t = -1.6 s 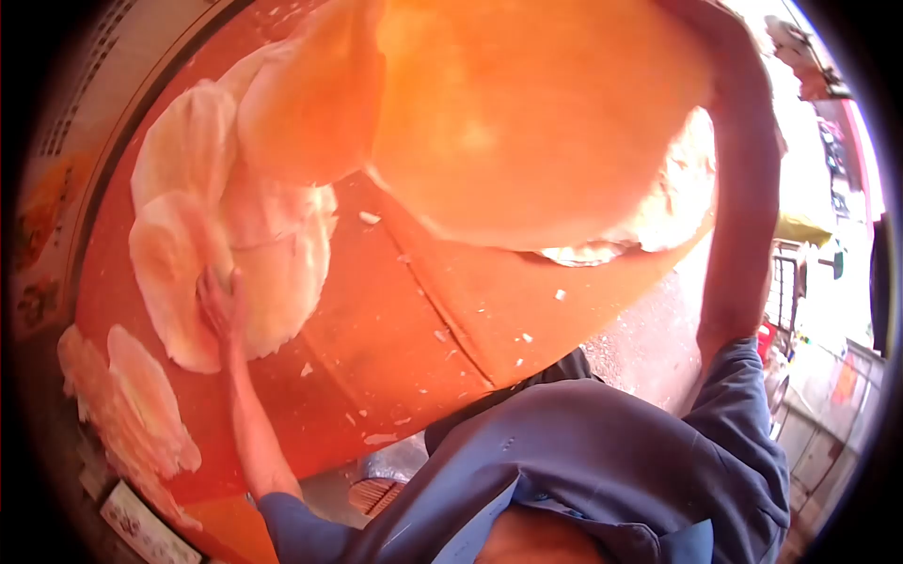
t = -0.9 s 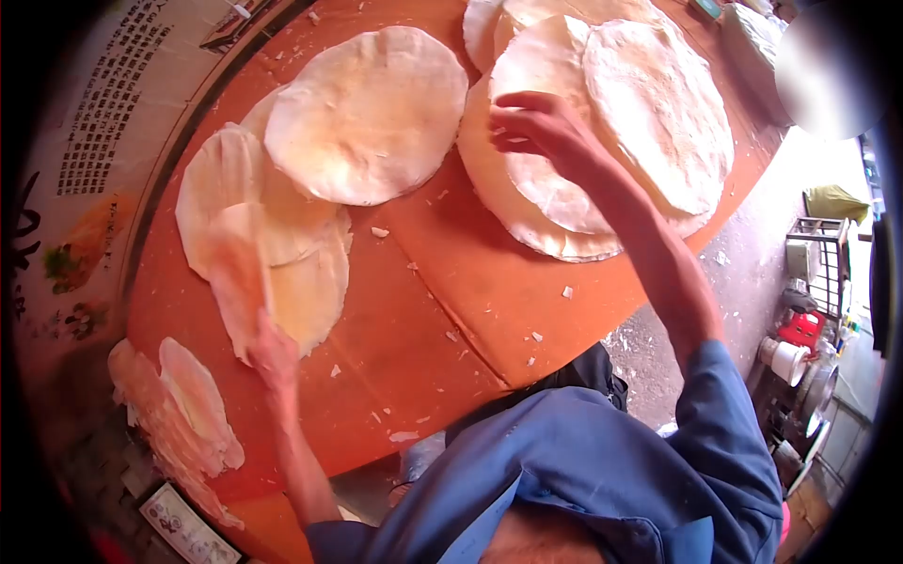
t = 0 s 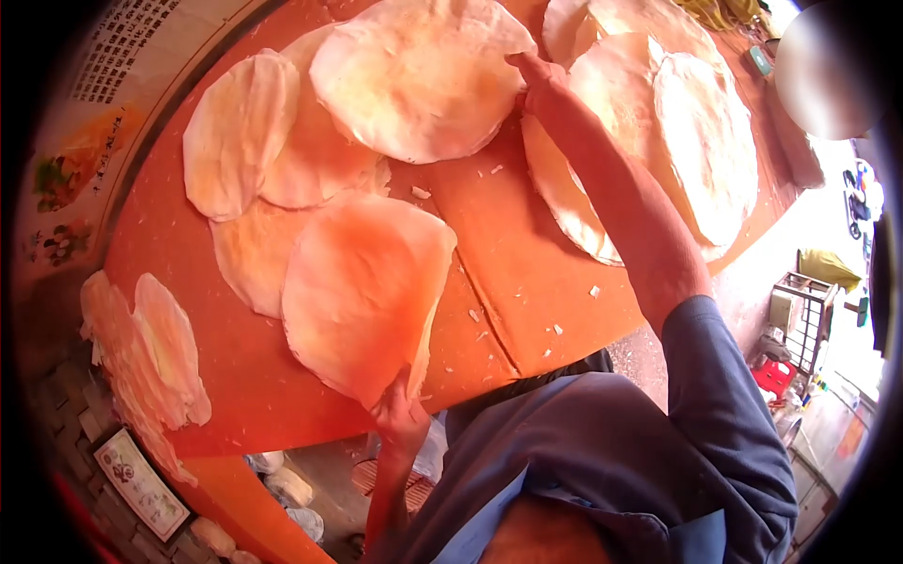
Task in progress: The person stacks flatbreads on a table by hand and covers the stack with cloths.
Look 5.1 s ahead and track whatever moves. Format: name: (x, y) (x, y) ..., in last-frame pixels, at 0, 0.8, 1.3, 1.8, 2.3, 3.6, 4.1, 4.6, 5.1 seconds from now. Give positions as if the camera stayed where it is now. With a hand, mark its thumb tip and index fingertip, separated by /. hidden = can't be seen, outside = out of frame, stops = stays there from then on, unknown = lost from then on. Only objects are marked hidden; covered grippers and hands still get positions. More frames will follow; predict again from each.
round pale flatbread: (420, 78) (648, 82) (648, 82) hidden hidden hidden hidden hidden hidden
round pale flatbread: (367, 292) (366, 262) (648, 48) (608, 98) (664, 155) stops
round pale flatbread: (317, 141) (317, 141) (317, 141) (317, 141) (317, 141) (595, 71) (726, 117) stops
round pale flatbread: (237, 134) (237, 134) (237, 134) (237, 134) (237, 134) (246, 129) (274, 56) (656, 51) (647, 46)
left hand: (406, 390)/(400, 366) (300, 312)/(296, 285) (684, 125)/(687, 90) (621, 211)/(627, 177) (352, 256)/(322, 236) (207, 196)/(204, 174) (192, 44)/(215, 10) (627, 98)/(641, 92) (610, 107)/(622, 84)
right hand: (506, 57)/(512, 77) (712, 160)/(719, 164) (618, 297)/(634, 270) (636, 101)/(663, 76) (478, 132)/(484, 120) outside (720, 222)/(733, 223) (685, 247)/(712, 234) (686, 243)/(711, 230)

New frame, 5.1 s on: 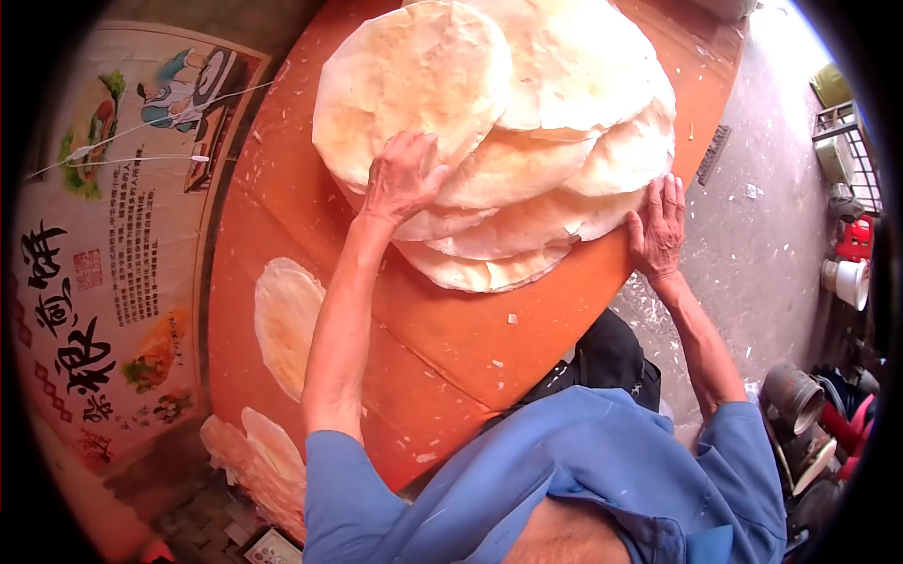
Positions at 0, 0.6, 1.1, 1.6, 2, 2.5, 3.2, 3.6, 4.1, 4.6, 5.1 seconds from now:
round pale flatbread: (411, 92) (280, 46) (478, 125) (452, 183) (452, 183) (452, 183) (452, 183) (452, 183) hidden hidden hidden
round pale flatbread: (286, 324) (286, 324) (286, 324) (286, 324) (300, 367) (304, 372) (339, 341) (347, 325) (444, 158) (494, 103) (494, 103)
left hand: (439, 166)/(434, 136) (228, 45)/(226, 53) (494, 237)/(490, 206) (362, 349)/(336, 343) (355, 349)/(331, 337) (329, 369)/(330, 372) (420, 394)/(403, 385) (473, 400)/(470, 396) (453, 362)/(448, 355) (452, 313)/(437, 298) (473, 283)/(458, 266)
right hand: (633, 212)/(655, 178) (637, 211)/(658, 177) (631, 214)/(651, 181) (655, 210)/(673, 180) (670, 236)/(679, 214) (395, 323)/(405, 328) (366, 340)/(375, 322) (361, 305)/(345, 286) (535, 83)/(541, 50) (675, 126)/(687, 111) (669, 120)/(678, 105)

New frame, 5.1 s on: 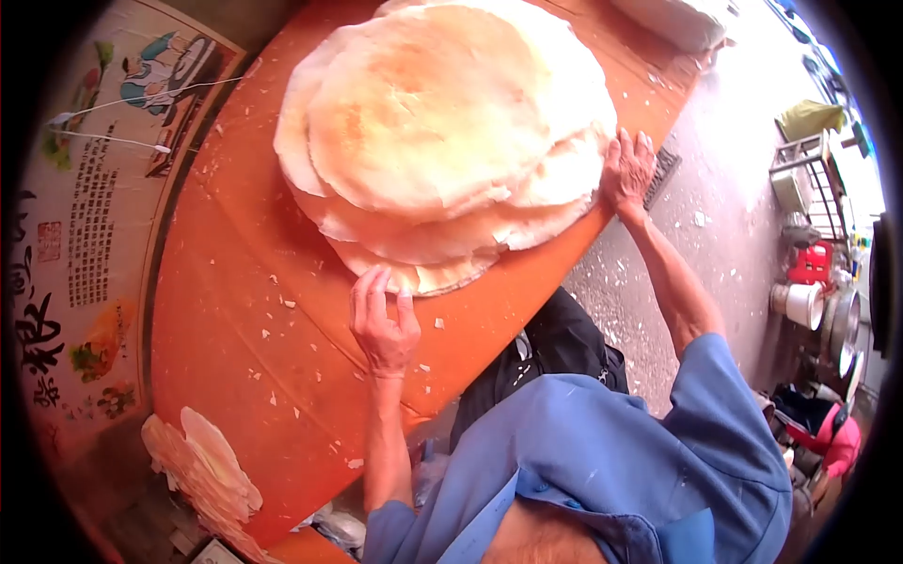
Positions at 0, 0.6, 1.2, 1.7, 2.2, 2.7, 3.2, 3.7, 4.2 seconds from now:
left hand: (399, 285)/(385, 268) (448, 69)/(417, 46) (454, 87)/(422, 65) (461, 84)/(426, 66) (462, 89)/(427, 72) (462, 88)/(427, 74) (462, 91)/(426, 73) (463, 93)/(427, 72) (467, 35)/(459, 40)
right hand: (613, 143)/(624, 130) (632, 171)/(631, 153) outside outside outside outside outside unknown

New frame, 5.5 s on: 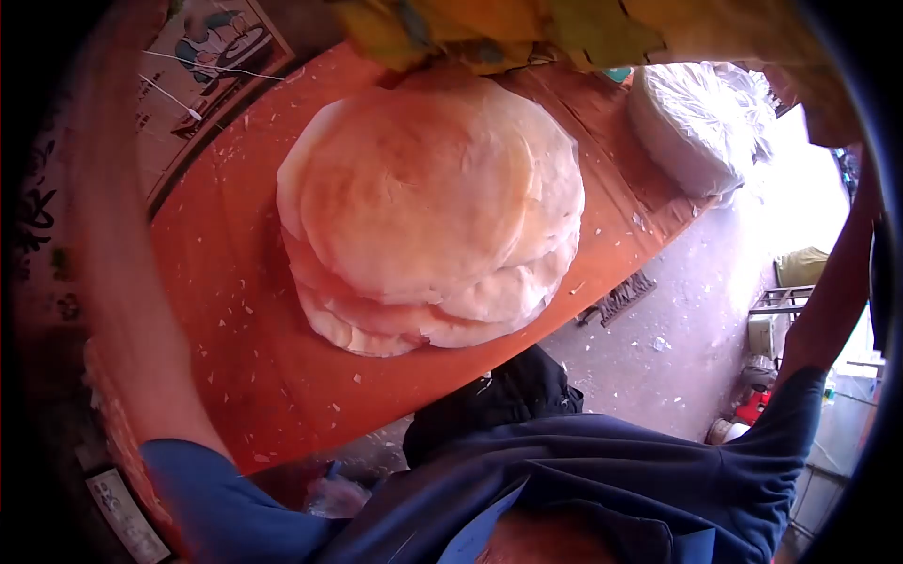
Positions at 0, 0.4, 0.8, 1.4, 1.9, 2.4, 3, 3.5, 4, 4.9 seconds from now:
yellow patterned cloth: (564, 31) (410, 243) (402, 258) (387, 229) (381, 209) (389, 226) (400, 277) (245, 312) stops

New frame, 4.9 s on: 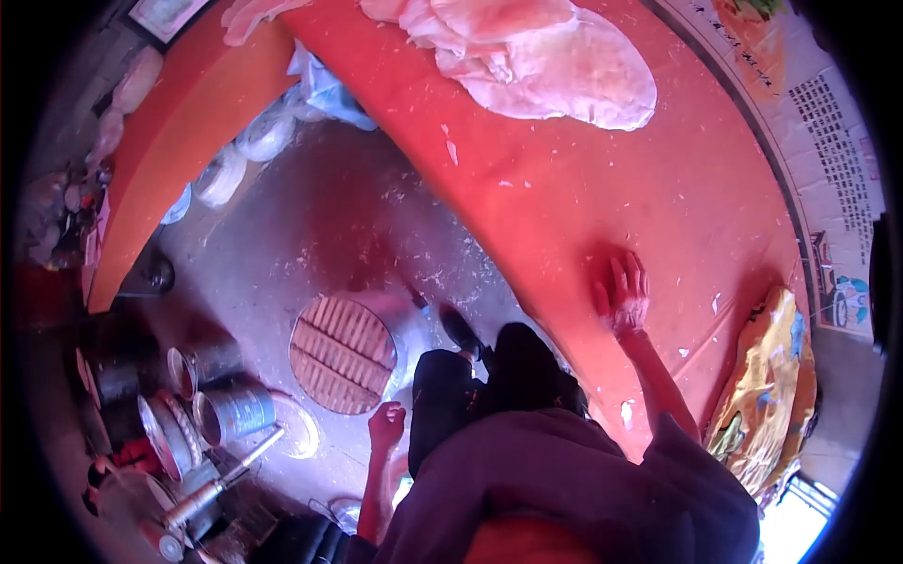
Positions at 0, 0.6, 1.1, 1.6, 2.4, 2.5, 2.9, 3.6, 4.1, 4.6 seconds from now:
round pale flatbread: (586, 70) (586, 82) (629, 65) (583, 14) (516, 13) (516, 13) (516, 13) hidden hidden hidden
round pale flatbread: hidden hidden hidden outside outside outside outside (575, 20) stops
left hand: (401, 409)/(397, 404) (310, 283)/(311, 279) (302, 196)/(306, 194) (291, 112)/(295, 110) (334, 6)/(337, 1) outside outside outside (394, 3)/outside outside
right hand: (601, 283)/(616, 258) (649, 121)/(649, 137) (679, 74)/(681, 74) (700, 14)/(703, 17) (395, 19)/(396, 9) (395, 11)/(396, 3) outside (514, 112)/(516, 115) (495, 152)/(498, 164) outside

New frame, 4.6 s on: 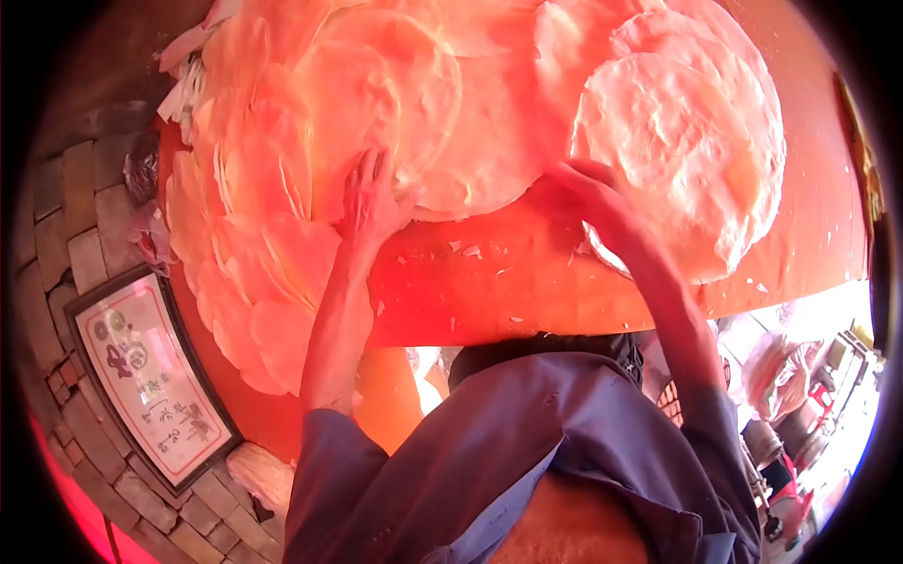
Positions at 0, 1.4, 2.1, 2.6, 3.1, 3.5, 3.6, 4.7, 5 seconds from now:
round pale flatbread: (348, 120) (286, 141) (297, 199) (345, 267) (759, 124) (752, 129) stops
round pale flatbread: (420, 92) (380, 115) (389, 75) (812, 99) (774, 163) hidden hidden hidden hidden
round pale flatbread: hidden hidden hidden (409, 51) (409, 51) (409, 51) (388, 60) outside (627, 38)
left hand: (414, 186)/(386, 150) (285, 216)/(284, 204) (252, 315)/(248, 291) (221, 301)/(218, 264) unknown
right hand: (563, 163)/(550, 172) (431, 52)/(458, 42) (408, 79)/(411, 71) unknown

